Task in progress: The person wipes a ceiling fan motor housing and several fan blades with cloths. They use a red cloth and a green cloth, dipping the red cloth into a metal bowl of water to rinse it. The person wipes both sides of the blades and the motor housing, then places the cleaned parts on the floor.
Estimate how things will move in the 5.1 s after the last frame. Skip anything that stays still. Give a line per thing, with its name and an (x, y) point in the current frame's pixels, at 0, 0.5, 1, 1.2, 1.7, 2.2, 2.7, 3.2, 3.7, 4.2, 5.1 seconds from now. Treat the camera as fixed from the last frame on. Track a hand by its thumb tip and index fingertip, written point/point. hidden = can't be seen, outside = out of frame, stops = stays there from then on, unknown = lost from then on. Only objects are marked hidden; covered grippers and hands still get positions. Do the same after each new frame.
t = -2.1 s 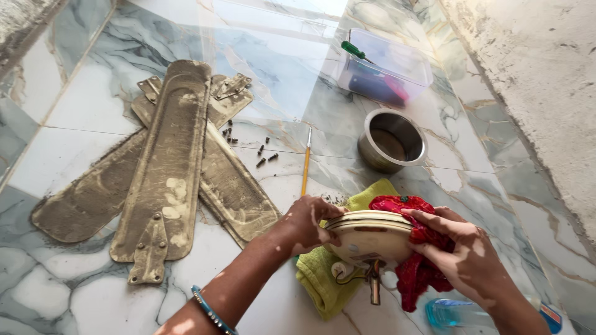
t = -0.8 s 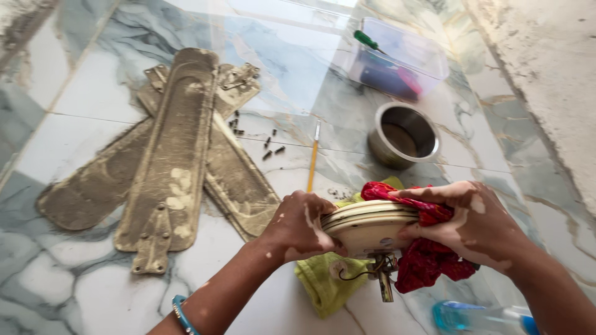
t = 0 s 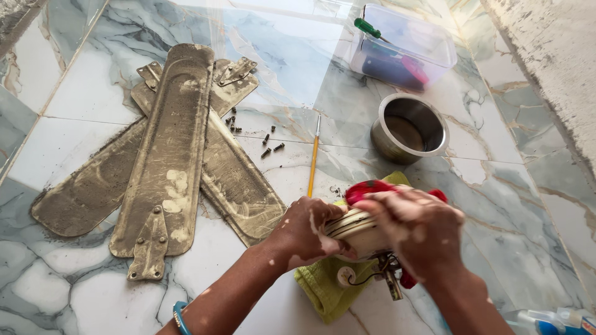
cream ceiling fan motor housing: (361, 233) (376, 226) (359, 239) (350, 243) (337, 248) (346, 251) (355, 248) (349, 260) (353, 252) stops
red patterned cloth: (386, 197) (422, 258) (381, 289) (371, 302) (417, 238) (364, 200) (381, 264) (369, 245) (357, 221) (375, 260) (416, 313)
left hand: (350, 258)/(344, 224) (350, 237)/(337, 206) (354, 221)/(325, 229) (352, 212)/(307, 211) (325, 202)/(306, 210) (355, 234)/(321, 209) (369, 221)/(350, 210) (370, 222)/(331, 208) (380, 236)/(334, 209) (373, 235)/(340, 219) (380, 233)/(323, 212)
right hand: (361, 203)/(375, 194) (436, 190)/(415, 208) (410, 230)/(411, 239) (393, 236)/(392, 257) (484, 226)/(441, 213) (365, 197)/(352, 197) (384, 256)/(380, 250) (384, 224)/(357, 208) (361, 203)/(344, 210) (388, 253)/(370, 250) outside/(401, 288)

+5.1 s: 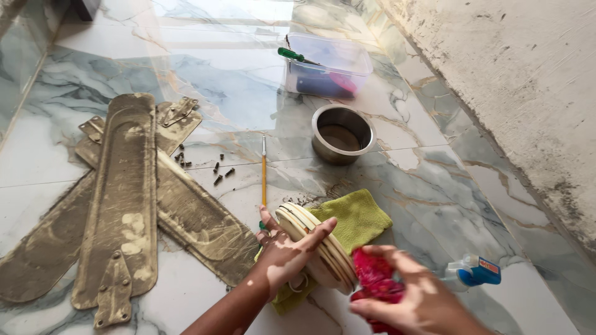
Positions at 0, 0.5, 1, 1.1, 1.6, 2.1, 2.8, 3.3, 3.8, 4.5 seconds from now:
cream ceiling fan motor housing: (317, 248) (307, 247) (328, 219) (331, 219) (420, 231) outside outside outside outside outside
red patterned cloth: (376, 282) (334, 307) (369, 275) (375, 274) (513, 315) outside outside outside outside outside
left hand: (333, 223)/(287, 219) (286, 230)/(290, 198) (301, 222)/(299, 209) (305, 214)/(296, 205) (382, 173)/(370, 184) outside/(557, 228) (557, 326)/(531, 327) (530, 302)/(519, 302) (522, 293)/(512, 298) outside/(524, 334)
right hand: (354, 307)/(363, 265) (321, 287)/(336, 237) (353, 219)/(356, 232) (366, 208)/(366, 229) (504, 219)/(457, 247) outside outside outside outside outside/(581, 304)

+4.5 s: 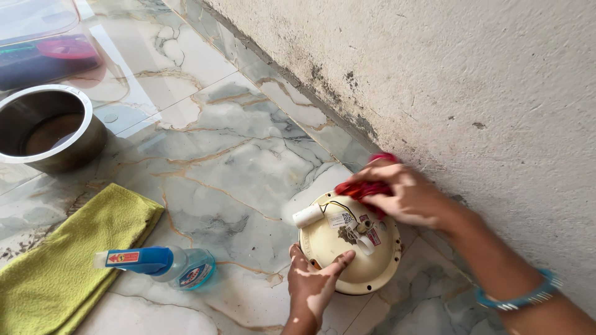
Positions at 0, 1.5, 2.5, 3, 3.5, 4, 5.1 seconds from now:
cream ceiling fan motor housing: (349, 242) (346, 241) (360, 239) (347, 228) (347, 229) (347, 233) (353, 239)
red patterned cloth: (368, 189) (404, 287) (448, 280) (374, 246) (366, 241) (365, 248) (402, 272)
left hand: (352, 252)/(318, 246) (355, 255)/(311, 258) (326, 250)/(302, 233) (313, 239)/(315, 244) (299, 235)/(311, 249) (303, 230)/(310, 248) (308, 229)/(301, 228)
right hand: (361, 204)/(350, 188) (401, 283)/(399, 267) (435, 275)/(422, 264) (340, 281)/(316, 252) (320, 263)/(306, 246) (332, 282)/(313, 253) (426, 283)/(413, 260)

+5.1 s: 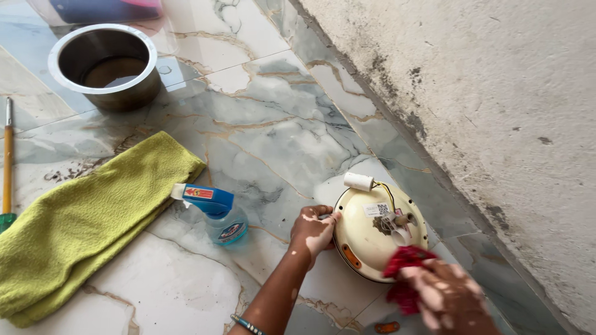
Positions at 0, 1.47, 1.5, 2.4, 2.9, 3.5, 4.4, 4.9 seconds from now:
red patterned cloth: (408, 274) (149, 314) (149, 314) (149, 314) (187, 287) (180, 322) (219, 300) (195, 293)
small orange gasket: (386, 328) (386, 328) (386, 328) (395, 313) (302, 262) (193, 299) (279, 274) (415, 276)
left hand: (339, 212)/(329, 211) (234, 268)/(230, 259) (247, 266)/(248, 262) (390, 323)/(388, 310) (213, 304)/(193, 274) (150, 327)/(163, 315) (218, 317)/(195, 292) (365, 278)/(366, 280)
right hand: (439, 287)/(430, 263) (409, 298)/(404, 286) (411, 304)/(406, 292) (409, 322)/(412, 315) (310, 280)/(310, 263) (211, 301)/(201, 290) (291, 287)/(286, 281) (436, 272)/(428, 267)

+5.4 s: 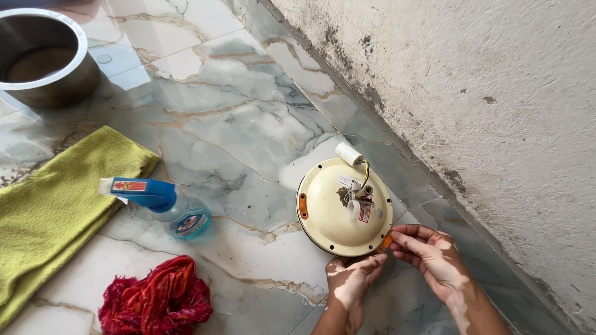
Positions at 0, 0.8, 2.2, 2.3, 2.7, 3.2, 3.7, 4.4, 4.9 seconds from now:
cream ceiling fan motor housing: (345, 207) (343, 205) (344, 204) (344, 204) (344, 204) (350, 193) stops
red patterned cloth: (155, 300) (155, 300) (155, 300) (155, 300) (155, 300) (155, 300) (155, 300) (177, 306) (27, 272)
small orange gasket: (386, 241) (376, 240) (375, 240) (375, 239) (374, 239) (379, 239) stops
left hand: (375, 259)/(369, 253) (370, 251)/(363, 242) (368, 250)/(362, 245) (369, 248)/(363, 243) (368, 245)/(364, 243) (367, 257)/(366, 251) (363, 265)/(355, 271) (143, 313)/(117, 282) outside
right hand: (401, 235)/(396, 232) (388, 234)/(390, 233) (387, 234)/(388, 232) (386, 234)/(388, 233) (385, 234)/(387, 234) (404, 232)/(401, 231) (392, 228)/(386, 219) (231, 276)/(219, 273) (329, 169)/(320, 163)

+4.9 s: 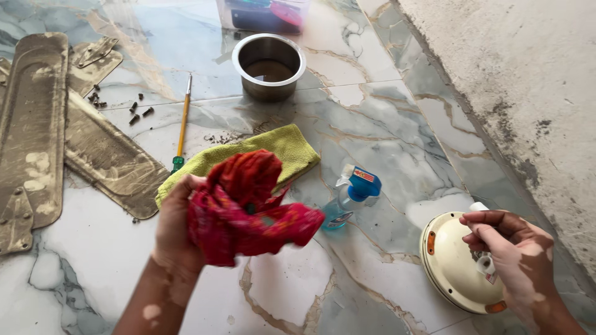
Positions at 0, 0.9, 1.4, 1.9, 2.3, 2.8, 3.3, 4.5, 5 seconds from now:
red patterned cloth: (247, 209) (269, 262) stops
green cloth: (251, 158) (251, 158) (251, 158) (241, 165) (258, 95) (247, 144) (228, 137) stops
small orange gasket: hidden hidden hidden hidden (147, 183) (151, 180) (135, 169) (171, 117) (232, 66)
left hand: (206, 180)/(243, 169) (289, 210)/(288, 206) (136, 179)/(152, 176) (182, 188)/(191, 180) (211, 85)/(215, 71) (168, 161)/(186, 131) (157, 175)/(163, 168) (185, 122)/(192, 123) (252, 79)/(248, 83)
right hand: (478, 224)/(469, 216) (553, 232)/(544, 224) (482, 200)/(470, 189) (280, 252)/(274, 251) (262, 258)/(271, 244) (180, 197)/(184, 193) (171, 191)/(177, 183) (203, 139)/(208, 138) (272, 81)/(269, 87)

